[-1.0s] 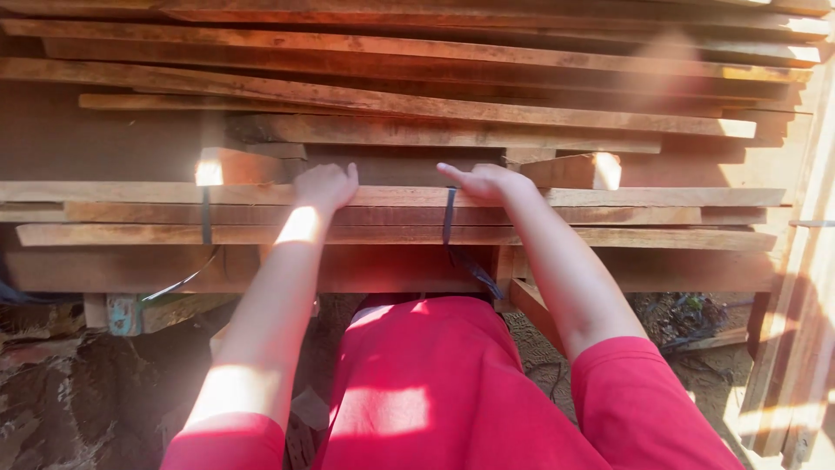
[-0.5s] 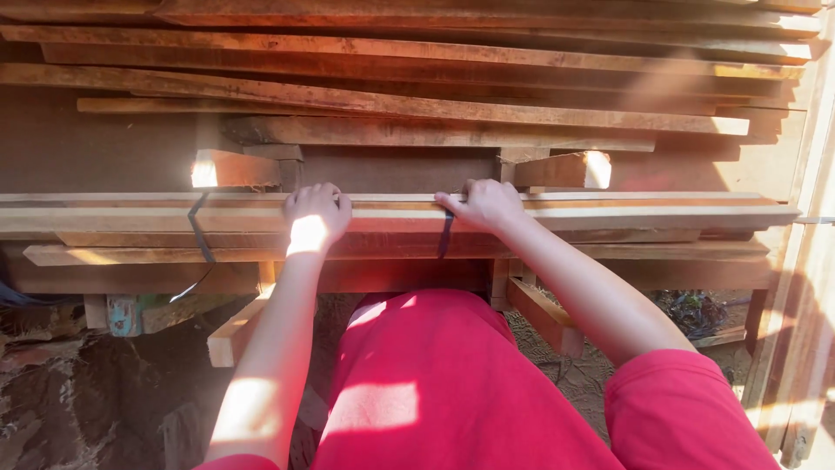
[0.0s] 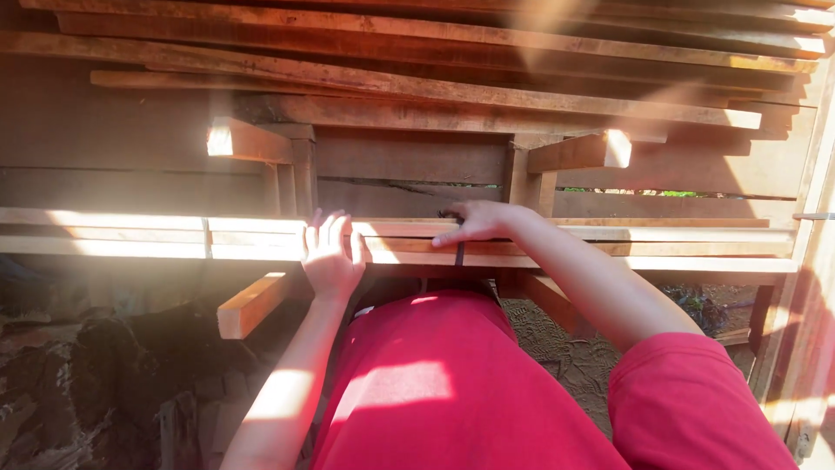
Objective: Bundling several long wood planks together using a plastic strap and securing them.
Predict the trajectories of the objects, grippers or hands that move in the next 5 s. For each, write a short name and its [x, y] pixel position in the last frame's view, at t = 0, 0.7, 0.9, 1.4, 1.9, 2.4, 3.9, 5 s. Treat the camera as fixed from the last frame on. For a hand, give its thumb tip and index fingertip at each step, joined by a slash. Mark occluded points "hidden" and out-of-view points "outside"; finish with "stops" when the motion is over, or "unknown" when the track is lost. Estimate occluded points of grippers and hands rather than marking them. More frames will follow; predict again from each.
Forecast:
strapped bundle of wood planks: [389, 240] [381, 244] [376, 243] [382, 199] [392, 194] [381, 198] [405, 239] [645, 275]
left hand: [358, 232]/[348, 218] [306, 226]/[329, 245] [327, 215]/[343, 223] [331, 204]/[342, 200] [340, 188]/[364, 192] [287, 234]/[327, 205] [332, 274]/[353, 236] [470, 299]/[474, 251]
right hand: [431, 246]/[445, 216] [385, 245]/[398, 228] [384, 247]/[400, 229] [401, 234]/[400, 162] [395, 228]/[401, 164] [451, 174]/[471, 172] [491, 220]/[523, 221] [830, 370]/[794, 352]

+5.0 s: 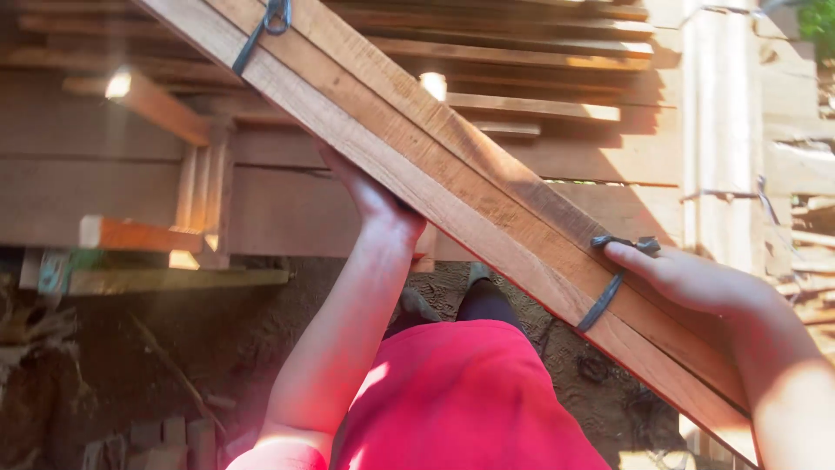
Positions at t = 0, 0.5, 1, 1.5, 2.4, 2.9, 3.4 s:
strapped bundle of wood planks: [476, 198] [686, 219] [771, 193] [752, 173] [771, 102] [749, 112] [723, 128]
left hand: [332, 235]/[358, 213] [588, 145]/[574, 144] [748, 90]/[703, 118] [751, 77]/[733, 103] [794, 15]/[742, 40] [768, 42]/[744, 9] [761, 79]/[741, 25]
right hand: [618, 249]/[613, 259] [806, 318]/[774, 335] outside/[815, 338] [799, 302]/[759, 313] [796, 174]/[748, 206] [783, 179]/[782, 191] [736, 237]/[765, 196]

